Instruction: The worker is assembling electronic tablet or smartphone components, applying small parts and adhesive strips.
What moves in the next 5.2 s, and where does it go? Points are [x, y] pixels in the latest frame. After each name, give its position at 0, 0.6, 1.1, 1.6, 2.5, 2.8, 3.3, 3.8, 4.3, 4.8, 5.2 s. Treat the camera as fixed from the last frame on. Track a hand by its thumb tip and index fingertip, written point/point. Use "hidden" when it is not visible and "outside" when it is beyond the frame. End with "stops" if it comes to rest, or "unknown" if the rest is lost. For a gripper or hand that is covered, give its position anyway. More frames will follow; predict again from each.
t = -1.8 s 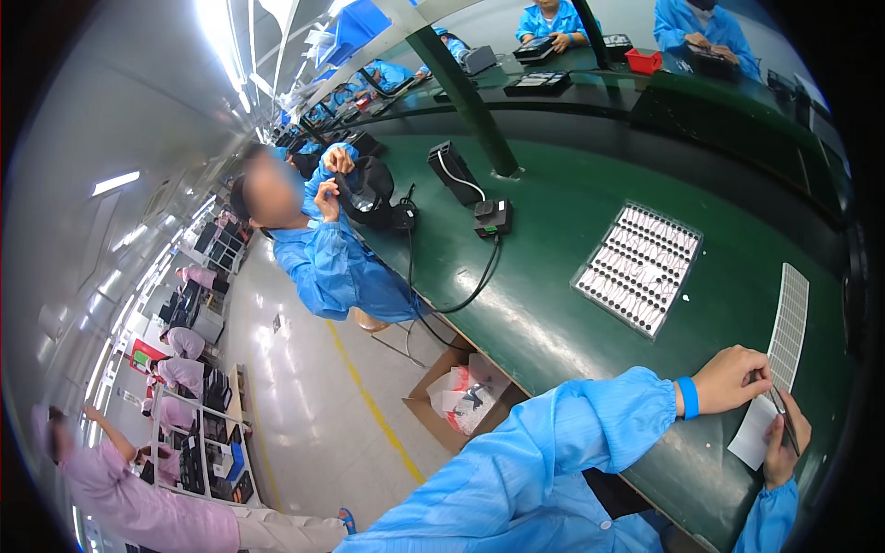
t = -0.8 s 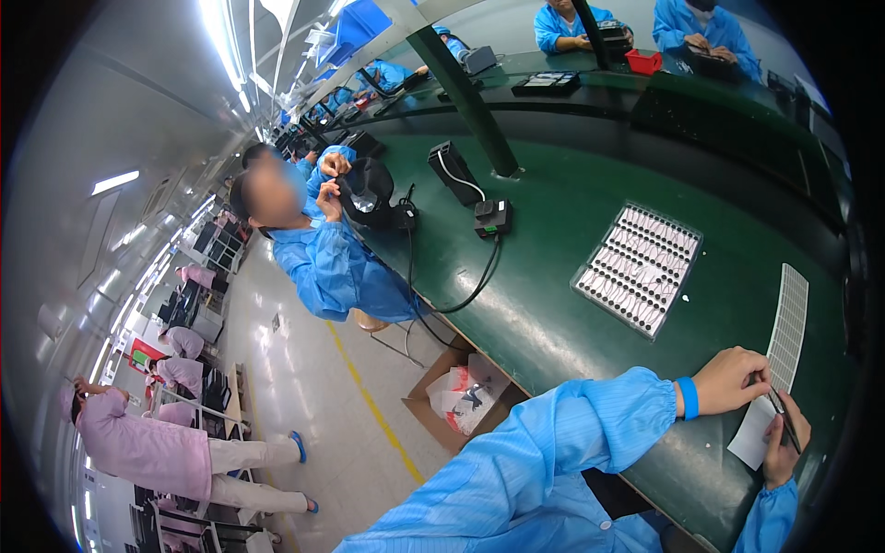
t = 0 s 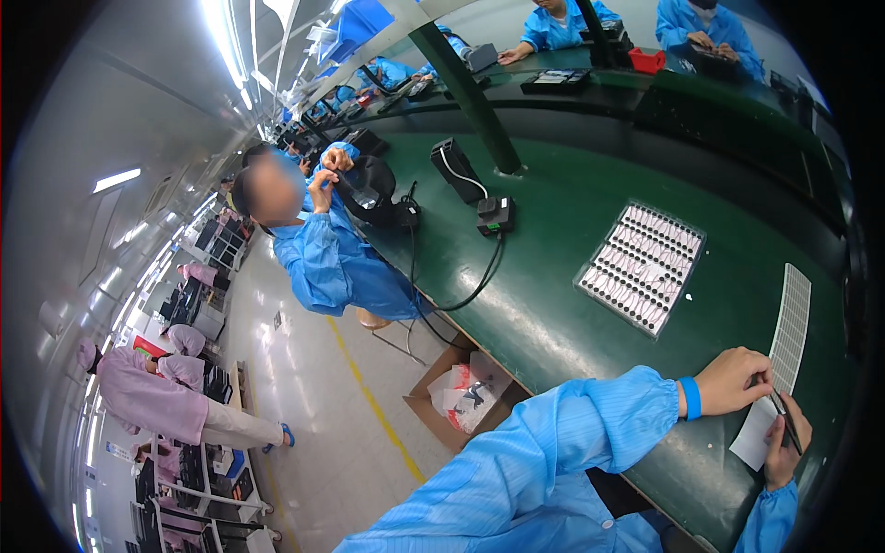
black tweezers: [788, 423] [788, 423] [788, 422] [785, 419] [785, 428] [824, 414] hidden hidden hidden hidden [801, 387]
open tablet chassis: hidden hidden hidden hidden [714, 111] [714, 111] [714, 111] [705, 100] [761, 151] [736, 455] [706, 357]
left hand: [766, 389]/[760, 384] [764, 392]/[758, 386] [764, 391]/[758, 386] [761, 390]/[756, 386] [758, 408]/[758, 401] [758, 416]/[759, 407] [744, 420]/[745, 411] [737, 431]/[733, 425] [769, 369]/[775, 383] [712, 416]/[753, 364] [682, 349]/[681, 296]

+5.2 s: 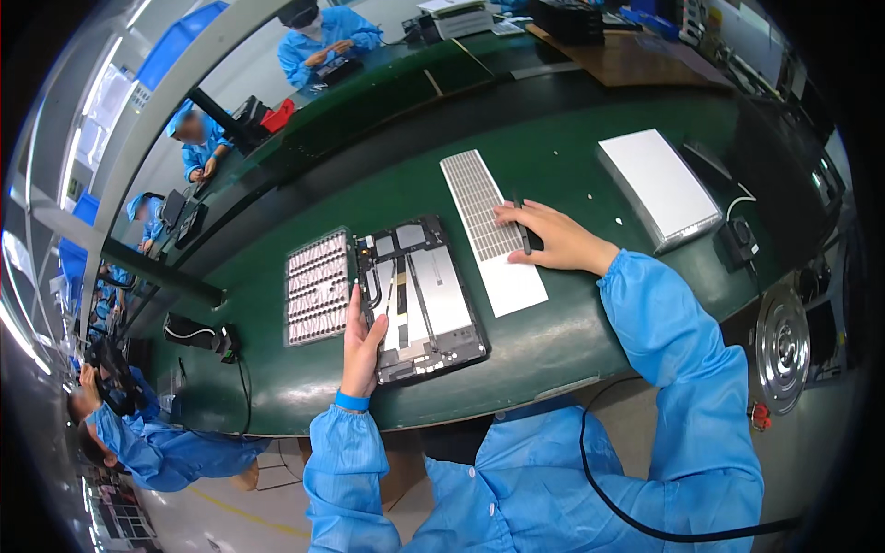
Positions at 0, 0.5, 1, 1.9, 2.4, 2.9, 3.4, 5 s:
black tweezers: [523, 228] [529, 234] [525, 221] [543, 224] [545, 234] [546, 238] [543, 225] [562, 223]
long white sheet of grey adhesive strips: [492, 232] [500, 240] [495, 243] [504, 239] [503, 248] [504, 250] [500, 240] [498, 250]
left hand: [384, 319]/[360, 287] [510, 281]/[495, 237] [502, 272]/[496, 239] [495, 257]/[484, 227] [497, 261]/[493, 240] [496, 260]/[491, 249] [501, 258]/[492, 231] [519, 299]/[538, 281]
right hand: [513, 260]/[503, 222] [521, 271]/[512, 232] [521, 264]/[510, 226] [520, 252]/[518, 226] [521, 253]/[526, 237] [521, 260]/[527, 243] [516, 249]/[523, 220] [547, 235]/[549, 239]

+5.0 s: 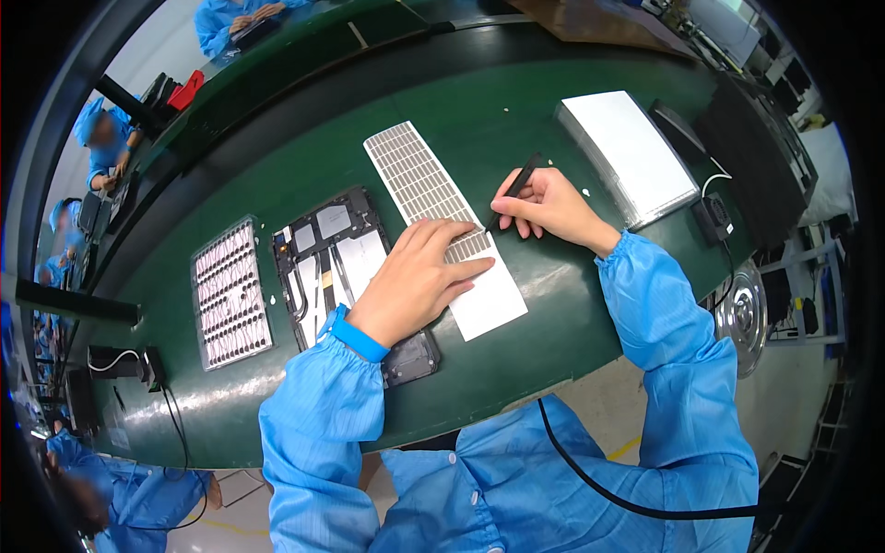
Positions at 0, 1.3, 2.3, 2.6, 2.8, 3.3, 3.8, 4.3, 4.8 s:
black tweezers: [516, 189] [335, 213] [495, 145] [521, 187] [518, 190] [515, 192] [515, 191] [517, 194] [499, 163]
open tablet chassis: [354, 290] [374, 336] stops
small grey adhesive strip: [485, 232] [324, 261] hidden hidden hidden hidden hidden hidden hidden
small grey adhesive strip: hidden hidden hidden hidden hidden hidden [478, 235] [479, 235] [451, 199]
left hand: [468, 285]/[490, 262] [287, 283]/[286, 259] [342, 289]/[356, 273] [444, 292]/[460, 268] [448, 294]/[464, 269] [452, 294]/[465, 267] [456, 291]/[479, 267] [455, 289]/[478, 265] [436, 280]/[453, 254]
right hand: [498, 204]/[500, 208] [320, 211]/[331, 217] [478, 160]/[473, 162] [503, 193]/[505, 196] [501, 197]/[505, 201] [502, 192]/[505, 196] [505, 189]/[505, 194] [506, 191]/[507, 196] [487, 151]/[483, 162]

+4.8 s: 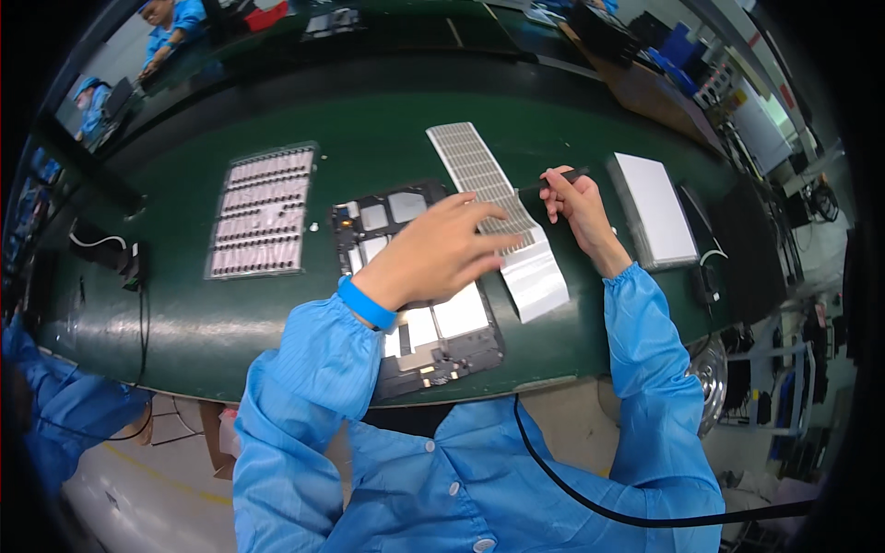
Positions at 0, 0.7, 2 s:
black tweezers: [557, 181] [460, 172] [313, 182]
small grey adhesive strip: [517, 194] [422, 201] hidden
left hand: [490, 254]/[509, 237] [398, 209]/[415, 199] [285, 219]/[280, 210]
right hand: [553, 168]/[543, 177] [445, 169]/[452, 182] [303, 178]/[297, 173]

